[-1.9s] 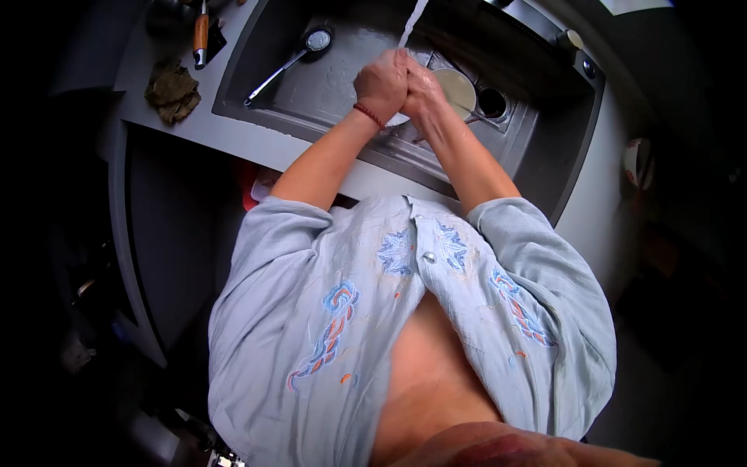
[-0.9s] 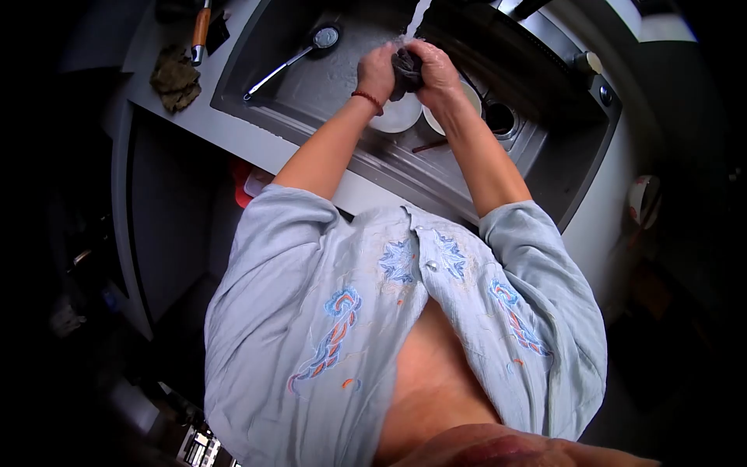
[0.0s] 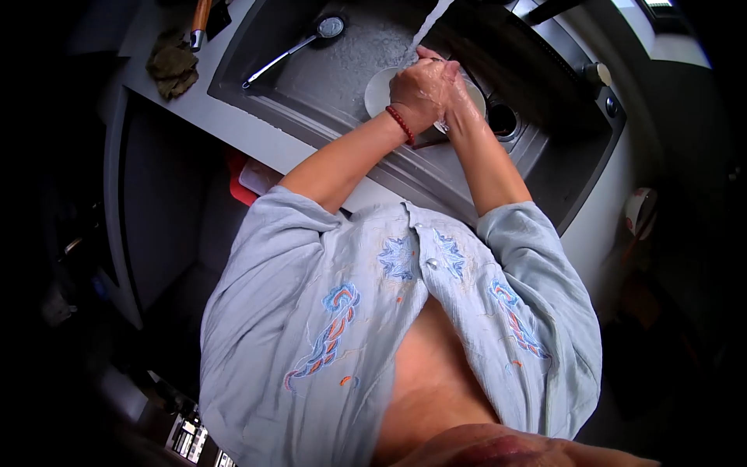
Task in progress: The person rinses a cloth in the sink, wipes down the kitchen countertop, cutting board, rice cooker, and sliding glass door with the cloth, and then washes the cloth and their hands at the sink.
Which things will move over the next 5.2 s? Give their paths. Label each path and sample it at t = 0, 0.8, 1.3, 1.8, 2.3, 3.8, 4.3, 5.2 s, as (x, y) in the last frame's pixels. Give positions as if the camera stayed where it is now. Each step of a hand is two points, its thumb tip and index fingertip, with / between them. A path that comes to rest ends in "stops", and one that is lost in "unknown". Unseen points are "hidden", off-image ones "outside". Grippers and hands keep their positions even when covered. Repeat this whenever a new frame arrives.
dark purple-grey waffle cloth: hidden hidden (411, 69) (426, 64) (419, 69) (422, 52) (420, 65) (433, 86)
left hand: (439, 54)/(432, 66) (426, 38)/(417, 42) (398, 29)/(398, 36) (455, 69)/(453, 61) (402, 43)/(403, 45) (412, 38)/(416, 33) (421, 36)/(417, 38) (414, 74)/(448, 48)
right hand: (424, 48)/(416, 51) (423, 49)/(414, 50) (425, 38)/(413, 42) (427, 56)/(414, 52) (412, 41)/(407, 46) (438, 39)/(431, 28) (416, 42)/(403, 44) (415, 70)/(415, 64)

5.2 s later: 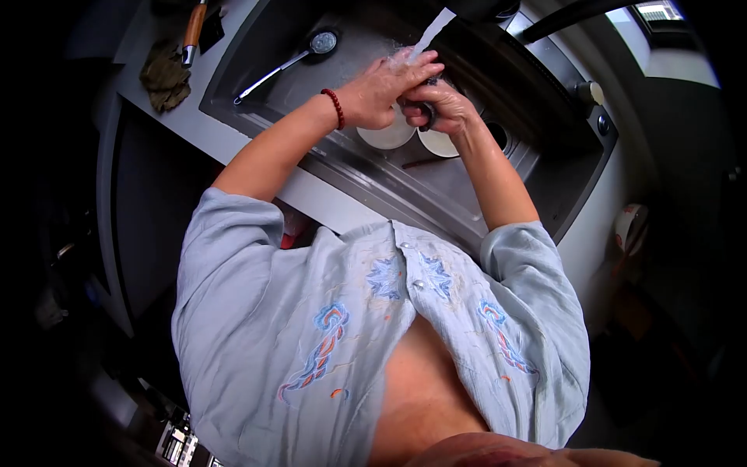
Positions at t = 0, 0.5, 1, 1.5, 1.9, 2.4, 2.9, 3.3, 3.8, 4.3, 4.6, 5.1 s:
dark purple-grey waffle cloth: (425, 107) (428, 93) (431, 78) (430, 96) (429, 110) (402, 137) (433, 142) (461, 140) (517, 175) (558, 259) (536, 246) (536, 246)
left hand: (406, 95)/(442, 69) (407, 97)/(407, 87) (415, 118)/(442, 103) (405, 111)/(404, 106) (417, 132)/(443, 105) (400, 135)/(401, 125) (444, 164)/(442, 160) (471, 149)/(476, 129) (527, 187)/(527, 181) (568, 249)/(564, 238) (514, 160)/(514, 171) (451, 61)/(445, 57)
right hand: (407, 92)/(408, 85) (406, 93)/(409, 85) (413, 134)/(422, 129) (402, 105)/(405, 97) (423, 124)/(435, 123) (404, 150)/(411, 150) (444, 143)/(453, 133) (484, 169)/(483, 127) (584, 208)/(583, 192) (607, 291)/(613, 286) (565, 211)/(556, 201) (416, 27)/(397, 35)

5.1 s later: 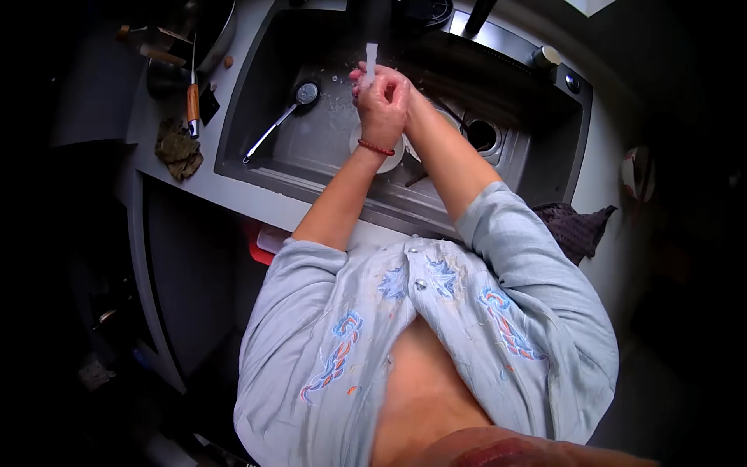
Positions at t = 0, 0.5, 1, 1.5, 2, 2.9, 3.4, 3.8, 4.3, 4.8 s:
round metal faucet knob: (545, 57) (545, 57) (545, 57) (552, 56) hidden hidden (530, 56) (539, 74) stops
left hand: (401, 79)/(396, 77) (364, 73)/(373, 77) (372, 82)/(398, 80) (496, 80)/(494, 73) (543, 80)/(543, 50) (535, 87)/(520, 57) (510, 118)/(500, 93) (423, 173)/(431, 146) (302, 298)/(283, 281) (241, 348)/(237, 342)
right hand: (369, 60)/(355, 72) (354, 107)/(352, 100) (371, 72)/(370, 80) (523, 57)/(523, 50) (533, 41)/(540, 43) (528, 44)/(536, 44) (527, 44)/(537, 42) (444, 129)/(435, 120) (284, 250)/(267, 220) (240, 299)/(232, 290)

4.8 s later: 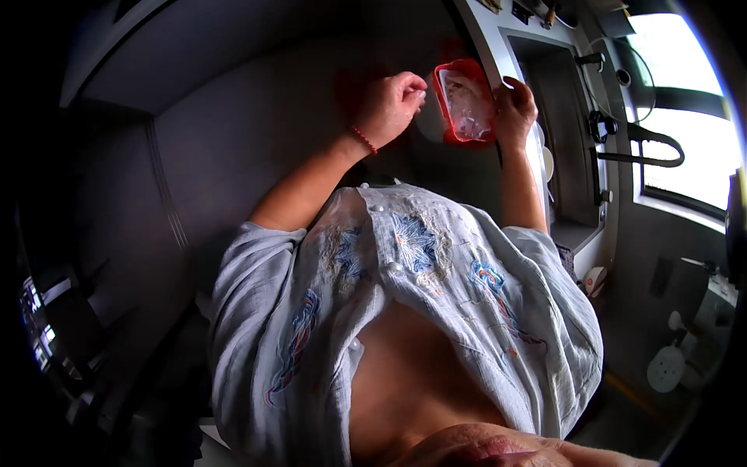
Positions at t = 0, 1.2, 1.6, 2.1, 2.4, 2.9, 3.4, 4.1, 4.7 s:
left hand: (427, 93)/(430, 86) (128, 206)/(126, 204) (82, 235)/(80, 229) (37, 253)/(36, 251) unknown
right hand: (500, 87)/(503, 77) (140, 130)/(136, 130) (82, 155)/(80, 162) (33, 221)/(32, 223) unknown

